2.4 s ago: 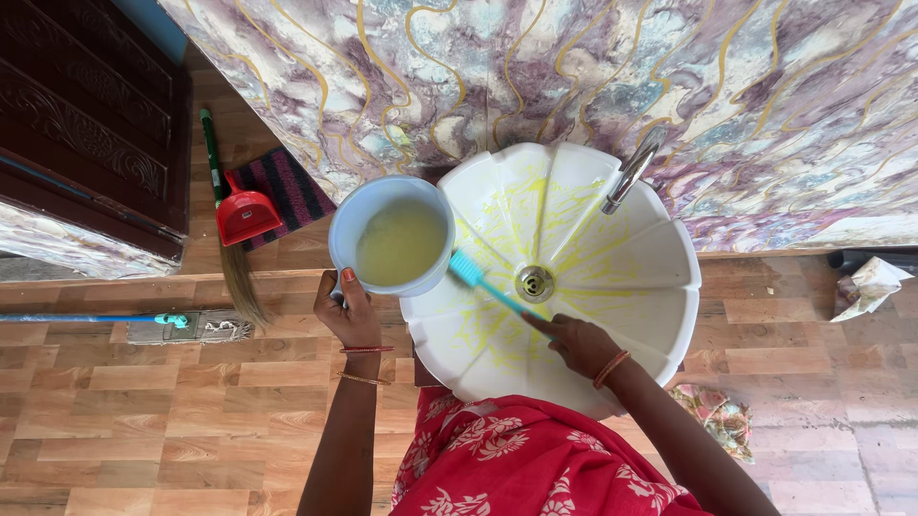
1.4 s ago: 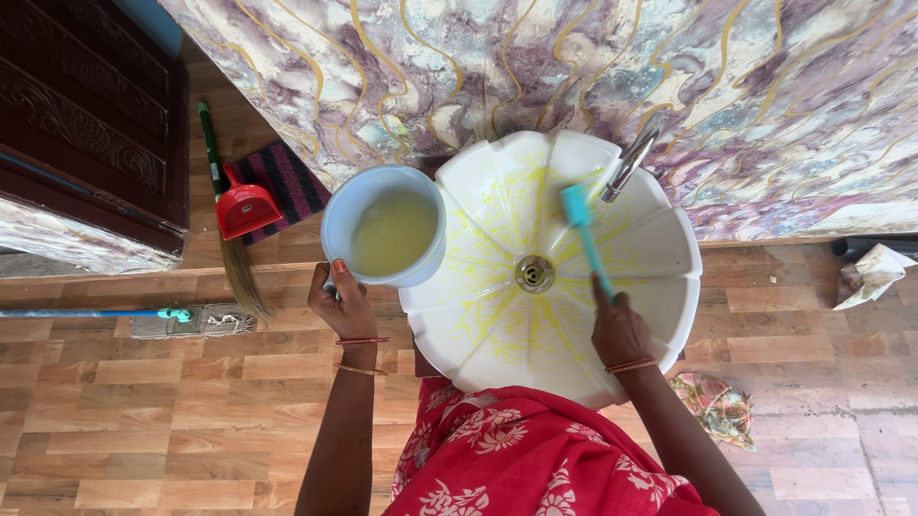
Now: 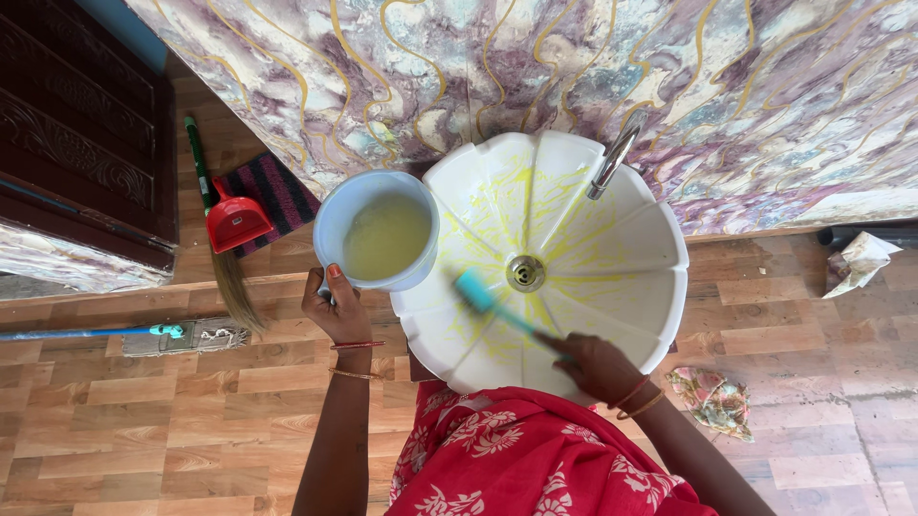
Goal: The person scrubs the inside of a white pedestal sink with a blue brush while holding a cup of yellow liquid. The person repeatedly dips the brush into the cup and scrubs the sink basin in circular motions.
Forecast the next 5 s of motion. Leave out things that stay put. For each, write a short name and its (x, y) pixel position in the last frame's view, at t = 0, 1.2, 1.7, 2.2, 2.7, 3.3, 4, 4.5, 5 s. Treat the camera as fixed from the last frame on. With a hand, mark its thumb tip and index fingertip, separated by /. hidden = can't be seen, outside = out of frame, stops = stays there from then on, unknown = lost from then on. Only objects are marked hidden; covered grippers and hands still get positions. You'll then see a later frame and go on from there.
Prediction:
turquoise scrub brush: (514, 318) (556, 318) (627, 317) (651, 284) (622, 299) (623, 344) (647, 275) (574, 320) (510, 360)
right hand: (558, 364)/(541, 327) (589, 365)/(573, 330) (649, 372)/(634, 335) (664, 351)/(661, 318) (646, 348)/(638, 315) (662, 384)/(638, 349) (656, 339)/(655, 302) (610, 363)/(595, 332) (570, 394)/(545, 368)

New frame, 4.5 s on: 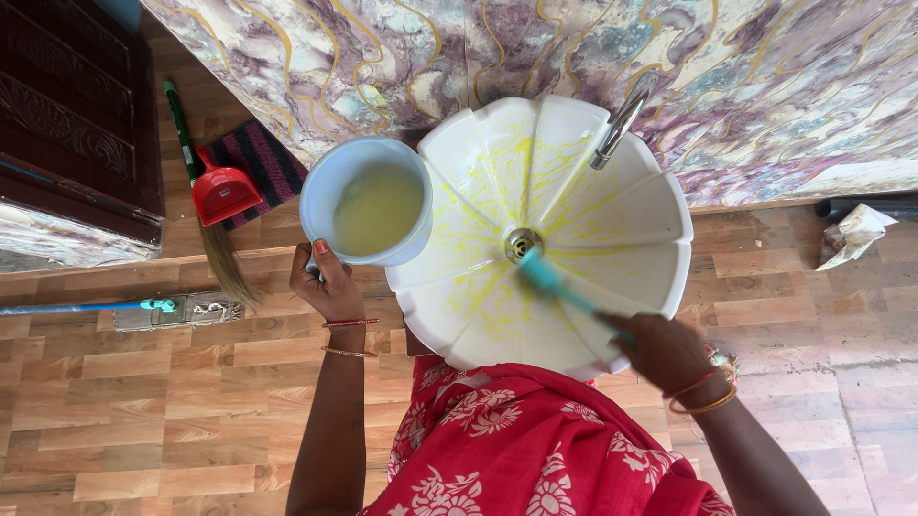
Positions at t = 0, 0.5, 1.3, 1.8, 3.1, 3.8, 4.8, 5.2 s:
turquoise scrub brush: (574, 298) (509, 339) (525, 284) (483, 306) (574, 358) (555, 334) (586, 299) (597, 239)
right hand: (610, 341)/(595, 310) (569, 373)/(544, 347) (552, 325)/(542, 291) (525, 350)/(509, 316) (625, 398)/(598, 364) (591, 369)/(574, 338) (604, 343)/(601, 317) (600, 290)/(603, 262)

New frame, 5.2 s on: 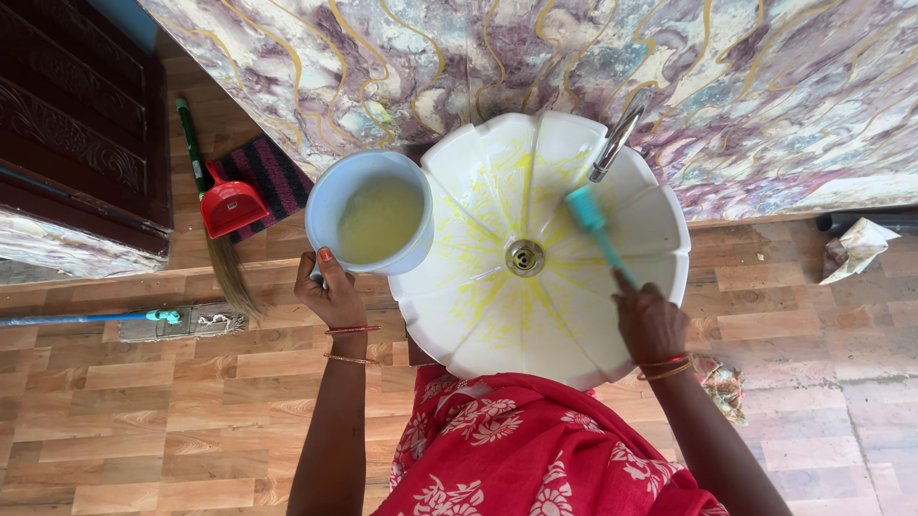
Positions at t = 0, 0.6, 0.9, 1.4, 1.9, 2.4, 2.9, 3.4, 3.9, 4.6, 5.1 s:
light blue plastic mug: (369, 214) (373, 215) (381, 214) (394, 213) (400, 221) (387, 225) (392, 225) (390, 224) stops
turquoise scrub brush: (607, 248) (598, 242) (519, 288) (553, 259) (589, 251) (611, 254) (614, 252) (555, 257) (504, 278) (586, 249) (511, 273)
left hand: (324, 249)/(340, 267) (329, 252)/(342, 271) (336, 250)/(348, 271) (348, 249)/(360, 269) (359, 252)/(366, 269) (341, 257)/(351, 274) (343, 256)/(354, 273) (342, 256)/(353, 273) stops
right hand: (610, 298)/(613, 271) (597, 295)/(600, 266) (545, 333)/(537, 300) (564, 309)/(566, 277) (582, 302)/(591, 274) (594, 307)/(609, 279) (597, 308)/(616, 278) (569, 308)/(570, 279) (538, 328)/(527, 296) (583, 305)/(591, 272) (548, 323)/(535, 291)

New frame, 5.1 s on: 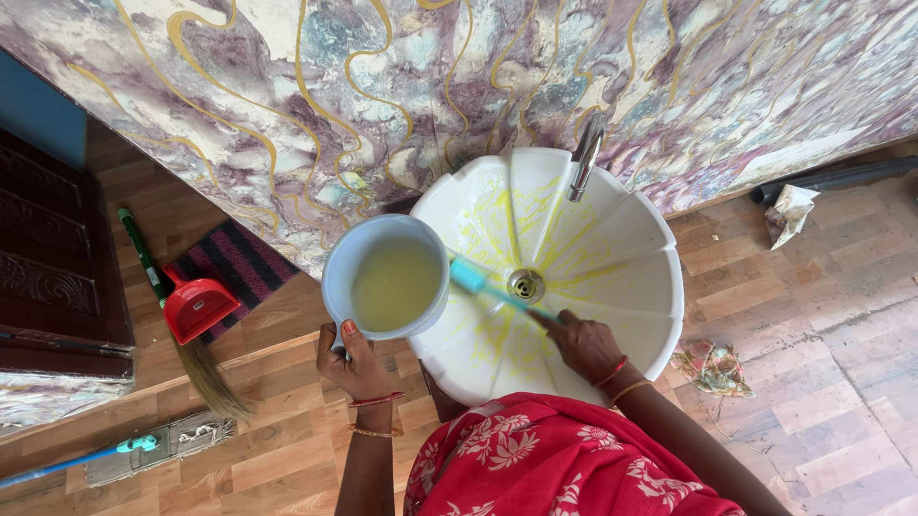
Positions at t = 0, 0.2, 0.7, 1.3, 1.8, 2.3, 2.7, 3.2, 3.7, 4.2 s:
turquoise scrub brush: (505, 297) (588, 253) (577, 254) (564, 258) (537, 268) (500, 302) (537, 269) (581, 252) (576, 252) (515, 281)
right hand: (551, 335)/(532, 307) (578, 312)/(590, 275) (578, 311)/(583, 278) (573, 312)/(574, 280) (564, 320)/(558, 288) (548, 344)/(529, 313) (561, 321)/(555, 288) (591, 316)/(591, 277) (585, 310)/(585, 277) (559, 324)/(542, 293)

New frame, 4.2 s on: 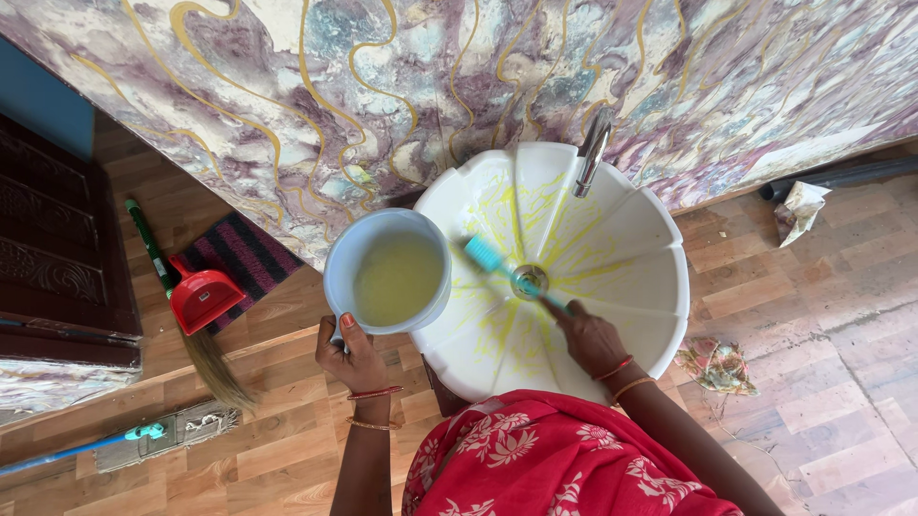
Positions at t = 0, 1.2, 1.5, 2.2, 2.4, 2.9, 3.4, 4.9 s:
turquoise scrub brush: (518, 281) (521, 283) (561, 265) (533, 260) (541, 288) (523, 256) (498, 267) (522, 256)
right hand: (561, 326)/(545, 294) (564, 329)/(546, 297) (580, 319)/(577, 284) (556, 309)/(549, 277) (565, 338)/(557, 304) (550, 300)/(537, 267) (542, 296)/(517, 271) (553, 301)/(539, 266)

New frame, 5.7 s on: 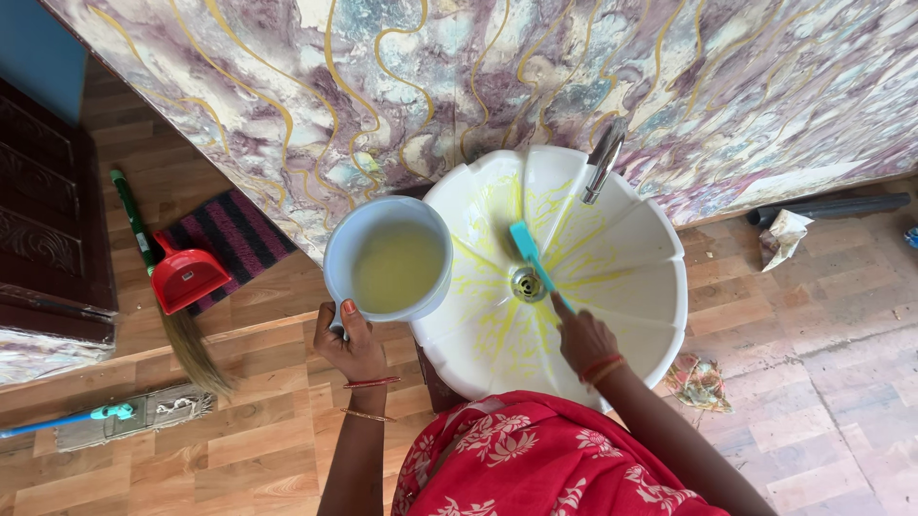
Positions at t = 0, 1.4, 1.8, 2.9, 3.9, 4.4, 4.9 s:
turquoise scrub brush: (542, 275) (551, 266) (549, 275) (574, 231) (534, 248) (542, 277) (542, 287)
right hand: (559, 326)/(556, 290) (587, 309)/(572, 276) (592, 307)/(574, 279) (611, 274)/(587, 246) (553, 294)/(546, 260) (567, 323)/(557, 287) (559, 332)/(555, 297)

